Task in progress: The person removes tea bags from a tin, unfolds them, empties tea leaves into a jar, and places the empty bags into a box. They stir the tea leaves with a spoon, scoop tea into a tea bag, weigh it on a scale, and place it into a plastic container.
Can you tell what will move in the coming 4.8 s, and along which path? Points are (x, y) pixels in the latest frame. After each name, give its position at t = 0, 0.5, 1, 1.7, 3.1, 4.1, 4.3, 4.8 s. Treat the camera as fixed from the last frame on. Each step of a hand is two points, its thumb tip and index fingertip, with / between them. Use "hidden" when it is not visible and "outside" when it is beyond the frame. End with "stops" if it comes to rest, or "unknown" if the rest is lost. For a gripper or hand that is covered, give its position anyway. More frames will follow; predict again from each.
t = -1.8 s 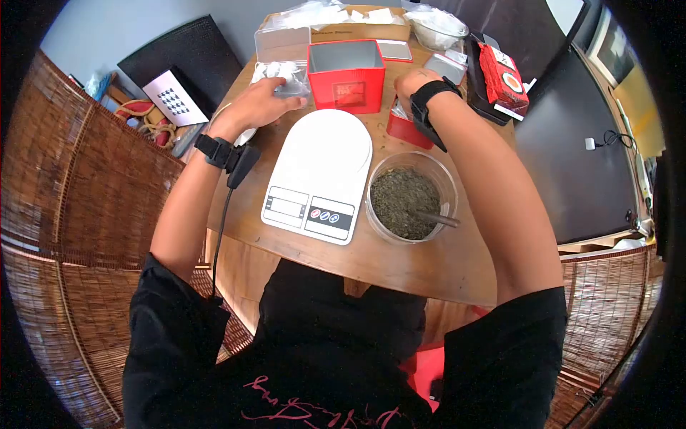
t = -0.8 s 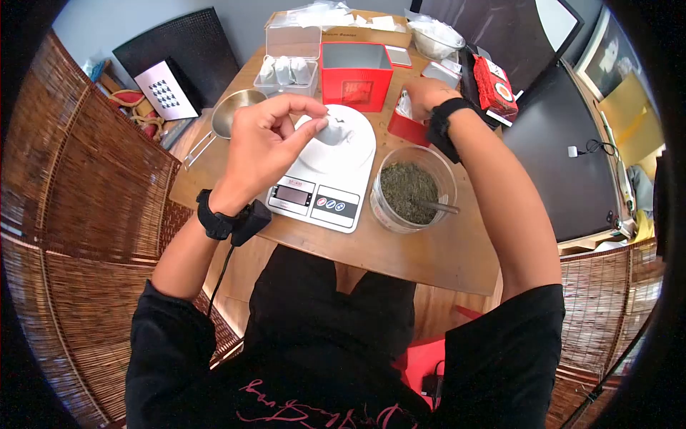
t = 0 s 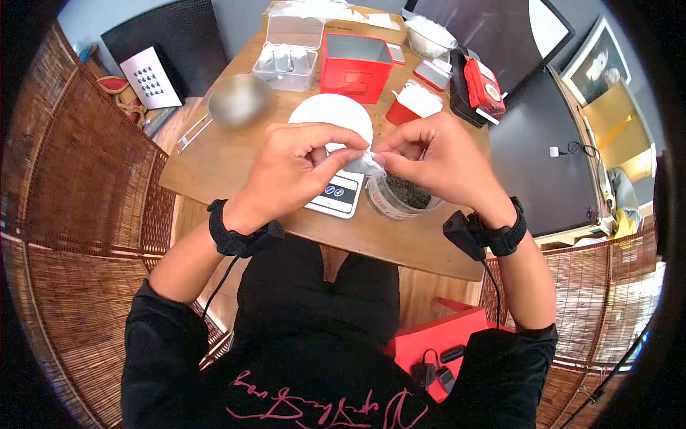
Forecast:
white drawstring tea bag: (364, 163) (356, 172) (338, 193) (324, 193) (332, 176) (396, 153) (467, 136) (455, 149)
left hand: (350, 154)/(355, 145) (345, 165)/(332, 170) (317, 186)/(305, 187) (308, 194)/(292, 193) (307, 178)/(279, 196) (313, 143)/(290, 172) (297, 144)/(281, 168) (270, 147)/(262, 166)
right hand: (382, 160)/(383, 158) (366, 167)/(373, 168) (350, 189)/(359, 187) (341, 200)/(347, 198) (359, 173)/(344, 155) (432, 158)/(409, 146) (493, 144)/(473, 133) (472, 137)/(470, 134)

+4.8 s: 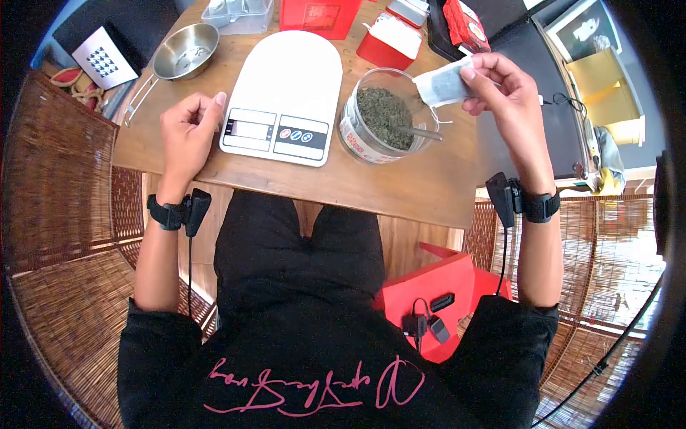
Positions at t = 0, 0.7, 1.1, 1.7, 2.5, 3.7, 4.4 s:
white drawstring tea bag: (444, 84) (416, 86) (419, 85) (427, 77) (429, 57) (382, 31) (381, 31)
left hand: (223, 96)/(216, 120) (221, 97)/(216, 118) (221, 97)/(215, 121) (222, 98)/(217, 118) (224, 98)/(217, 119) (224, 100)/(217, 120) (262, 14)/outside
right hand: (466, 70)/(461, 67) (428, 67)/(430, 66) (429, 73)/(428, 69) (446, 72)/(440, 69) (448, 51)/(443, 51) (396, 48)/(403, 37) (395, 51)/(394, 29)

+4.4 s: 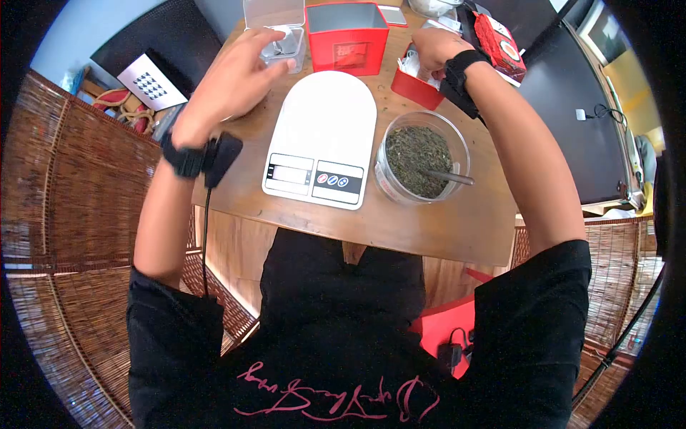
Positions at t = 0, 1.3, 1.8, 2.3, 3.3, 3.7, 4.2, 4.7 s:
white drawstring tea bag: (287, 43) (288, 29) (324, 62) (387, 111) (404, 180) (400, 179) (390, 186) (389, 191)
left hand: (286, 63)/(281, 39) (281, 39)/(279, 17) (307, 78)/(303, 32) (349, 140)/(377, 88) (365, 203)/(408, 168) (362, 181)/(374, 156) (365, 179)/(363, 169) (366, 180)/(361, 168)
right hand: (428, 82)/(426, 58) (379, 376)/(387, 375) (376, 391)/(387, 388) (381, 391)/(397, 385) (421, 189)/(427, 148) (410, 189)/(407, 161) (412, 189)/(412, 176) (418, 193)/(423, 182)

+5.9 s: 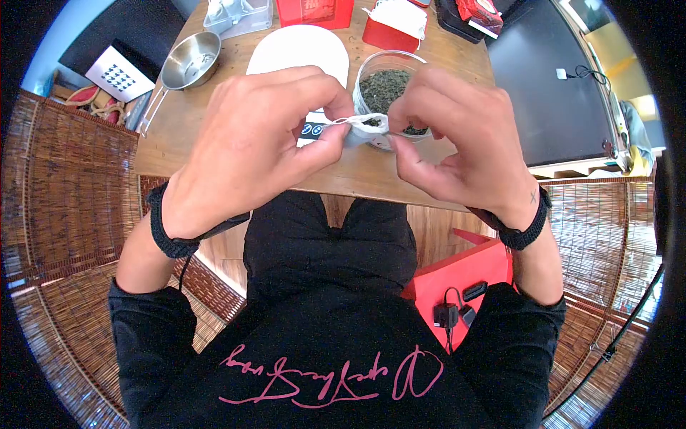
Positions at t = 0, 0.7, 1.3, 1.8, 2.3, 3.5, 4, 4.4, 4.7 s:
white drawstring tea bag: (368, 128) (366, 138) (371, 131) (368, 135) (371, 133) (371, 137) (378, 147) (377, 153) (378, 145)
left hand: (339, 127)/(335, 115) (341, 130)/(336, 119) (347, 134)/(350, 116) (346, 137)/(342, 126) (357, 157)/(354, 115) (353, 165)/(358, 125) (344, 159)/(361, 125) (340, 165)/(355, 134) (343, 165)/(354, 132)
right hand: (409, 138)/(405, 126) (403, 146)/(407, 129) (405, 131)/(409, 124) (403, 133)/(401, 123) (402, 136)/(402, 127) (380, 163)/(378, 115) (376, 165)/(372, 118) (374, 166)/(375, 131) (367, 166)/(376, 129)

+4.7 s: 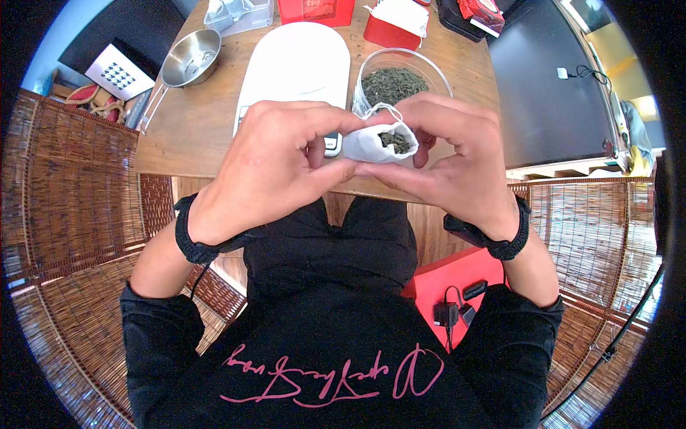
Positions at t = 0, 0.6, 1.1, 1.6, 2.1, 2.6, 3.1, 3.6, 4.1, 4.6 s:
white drawstring tea bag: (381, 143) (375, 152) (371, 148) (378, 158) (353, 169) (348, 163) (351, 165) (349, 176) (360, 166) (354, 173)
left hand: (346, 163)/(357, 129) (353, 169)/(363, 135) (344, 170)/(348, 139) (370, 185)/(370, 139) (344, 183)/(347, 153) (342, 174)/(345, 143) (350, 186)/(345, 150) (340, 184)/(342, 158) (350, 194)/(352, 141) (343, 189)/(343, 157)
right hand: (370, 163)/(380, 127) (372, 168)/(382, 136) (363, 193)/(386, 152) (359, 185)/(369, 131) (346, 191)/(350, 156) (341, 188)/(346, 165) (344, 188)/(348, 165) (341, 192)/(345, 163) (346, 191)/(358, 156) (339, 201)/(344, 157)

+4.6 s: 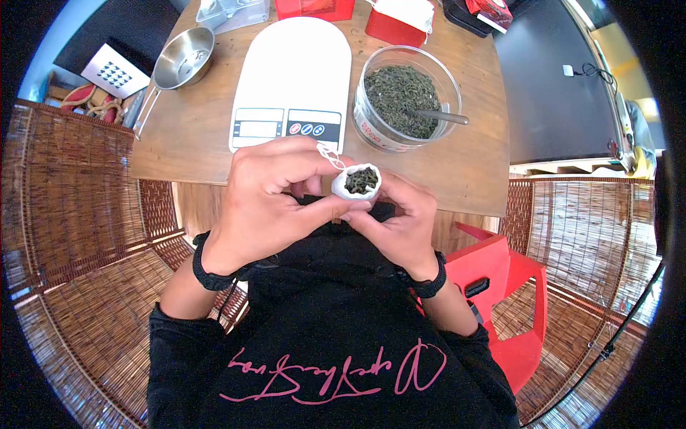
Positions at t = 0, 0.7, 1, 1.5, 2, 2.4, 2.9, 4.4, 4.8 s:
white drawstring tea bag: (357, 182) (365, 186) (363, 187) (356, 190) (354, 193) (352, 194) (363, 192) (353, 197) (364, 184)
left hand: (345, 200)/(346, 167) (359, 207)/(358, 164) (356, 201)/(357, 163) (356, 204)/(364, 167) (349, 200)/(355, 181) (346, 199)/(351, 181) (353, 209)/(361, 166) (348, 201)/(356, 181) (367, 207)/(363, 171)
right hand: (341, 211)/(346, 165) (353, 200)/(363, 175) (351, 200)/(362, 162) (348, 206)/(358, 172) (341, 211)/(350, 170) (341, 211)/(346, 173) (351, 202)/(357, 179) (346, 207)/(348, 185) (349, 202)/(356, 185)

